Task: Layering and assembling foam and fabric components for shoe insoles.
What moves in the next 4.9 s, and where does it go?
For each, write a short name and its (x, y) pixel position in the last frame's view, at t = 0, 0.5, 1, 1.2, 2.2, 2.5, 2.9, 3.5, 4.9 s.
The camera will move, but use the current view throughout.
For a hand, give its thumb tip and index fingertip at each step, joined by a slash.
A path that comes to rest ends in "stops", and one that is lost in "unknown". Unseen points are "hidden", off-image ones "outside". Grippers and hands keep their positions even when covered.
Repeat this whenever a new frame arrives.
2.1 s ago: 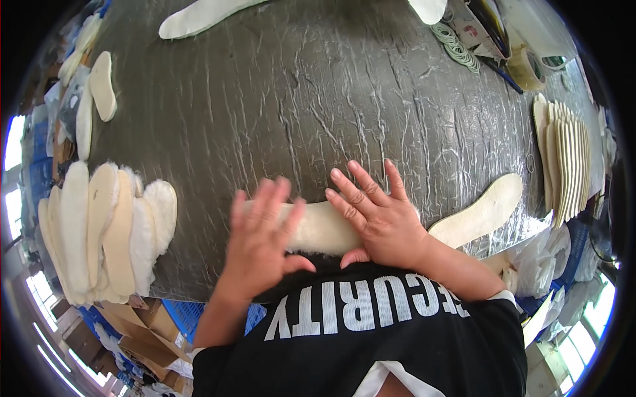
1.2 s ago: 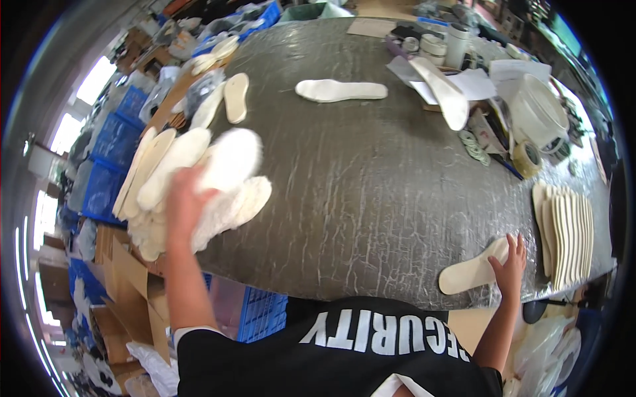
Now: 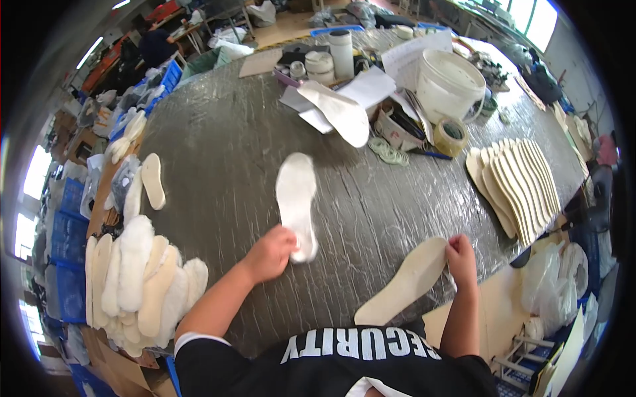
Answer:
beige foam insole: (405, 284) (430, 301) (358, 287) (306, 293) (299, 269) (302, 268) (302, 268) (304, 268) (316, 292)
white fleece insole liner: (296, 203) (306, 281) (302, 283) (321, 308) (334, 268) (334, 269) (334, 269) (334, 270) (313, 250)
left hand: (286, 249)/(293, 250) (270, 318)/(270, 318) (263, 321)/(267, 312) (288, 339)/(300, 289) (278, 307)/(267, 286) (281, 306)/(269, 285) (283, 305)/(270, 284) (282, 308)/(274, 284) (310, 327)/(300, 298)
right hand: (448, 248)/(449, 245) (481, 248)/(477, 236) (412, 219)/(404, 201) (340, 228)/(333, 213) (344, 262)/(330, 252) (343, 264)/(328, 254) (343, 265)/(327, 254) (343, 265)/(328, 254) (346, 309)/(321, 258)

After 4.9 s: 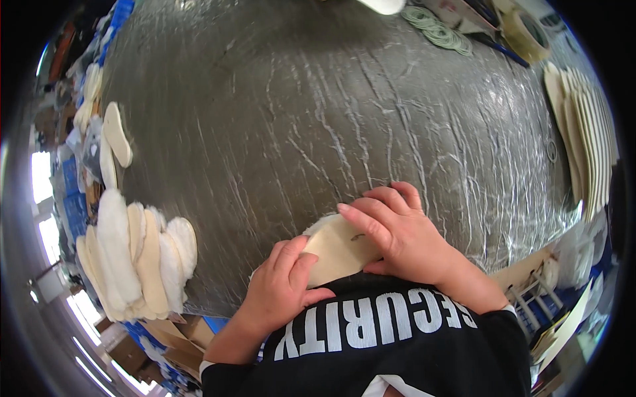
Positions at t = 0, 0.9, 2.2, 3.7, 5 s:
beige foam insole: (333, 252) (330, 253) (327, 234) (317, 237) (316, 247)
white fleece insole liner: (320, 224) (324, 222) (288, 228) (277, 227) (299, 235)
left hand: (327, 292)/(311, 260) (299, 253)/(294, 252) (281, 229)/(289, 231) (274, 249)/(269, 249) (277, 251)/(270, 240)
right hand: (373, 269)/(337, 210) (380, 274)/(354, 214) (326, 251)/(291, 207) (306, 241)/(288, 192) (313, 261)/(309, 227)

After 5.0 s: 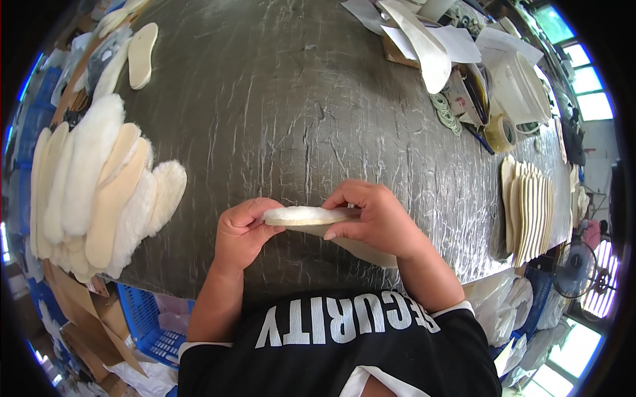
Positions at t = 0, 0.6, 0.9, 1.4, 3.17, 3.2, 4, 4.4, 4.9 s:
beige foam insole: (328, 228) (304, 247) (303, 239) (323, 221) hidden hidden hidden hidden hidden
white fleece insole liner: (316, 214) (299, 231) (295, 227) (309, 230) (305, 234) (309, 233) (157, 196) (116, 158) (112, 169)
left hand: (283, 227)/(282, 214) (276, 234)/(275, 233) (283, 227)/(282, 221) (268, 190)/(265, 163) (307, 244)/(300, 197) (306, 252)/(303, 201) (160, 219)/(137, 177) (99, 192)/(92, 160) (105, 167)/(88, 137)
right hand: (326, 238)/(328, 209) (312, 260)/(312, 231) (310, 241)/(314, 229) (312, 195)/(306, 199) (319, 251)/(325, 200) (317, 261)/(321, 203) (425, 223)/(431, 211) (482, 215)/(497, 208) (500, 227)/(516, 215)

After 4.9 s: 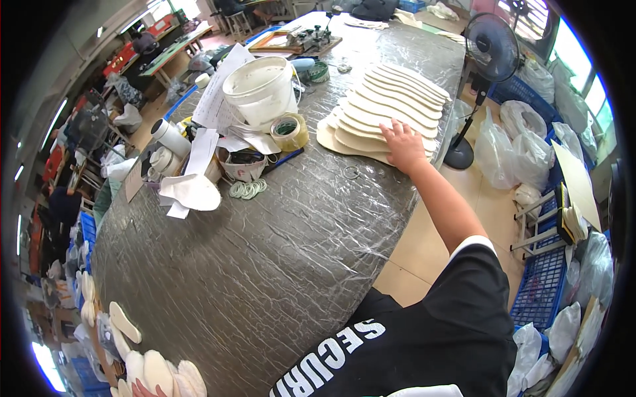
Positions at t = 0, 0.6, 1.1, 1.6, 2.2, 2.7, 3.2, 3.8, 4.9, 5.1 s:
fanned stack of beige foam insoles: (388, 112) (386, 124) (378, 129) (380, 129) (363, 175) (343, 196) (343, 203) stops
white fleece insole liner: (192, 191) (192, 191) (192, 191) (192, 191) (192, 191) (192, 191) (192, 191) (178, 190) (262, 344) (265, 341)
black rubber band: (351, 173) (349, 177) (347, 181) (218, 134) hidden hidden hidden hidden hidden hidden
left hand: (159, 388)/(136, 380) (210, 327)/(197, 313) (349, 188)/(347, 183) (226, 139)/(220, 132) (314, 239)/(311, 235) (214, 220)/(217, 223) (196, 242)/(198, 242) (220, 348)/(221, 348) (240, 376)/(237, 373) (240, 372)/(238, 368)
right hand: (391, 154)/(388, 130) (382, 162)/(372, 143) (382, 166)/(377, 151) (384, 175)/(382, 170) (357, 253)/(357, 241) (340, 299)/(331, 286) (249, 285)/(245, 281) (187, 184)/(188, 177) (309, 308)/(298, 305) (309, 315)/(301, 307)

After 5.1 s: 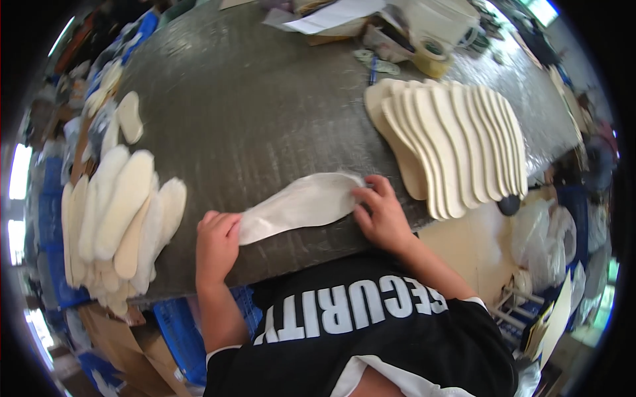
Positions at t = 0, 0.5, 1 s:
white fleece insole liner: (301, 204) (324, 207) (331, 186)
left hand: (235, 227)/(236, 222) (235, 204)/(233, 203) (416, 198)/(432, 182)
right hand: (357, 209)/(354, 195) (354, 232)/(358, 210) (507, 189)/(510, 173)

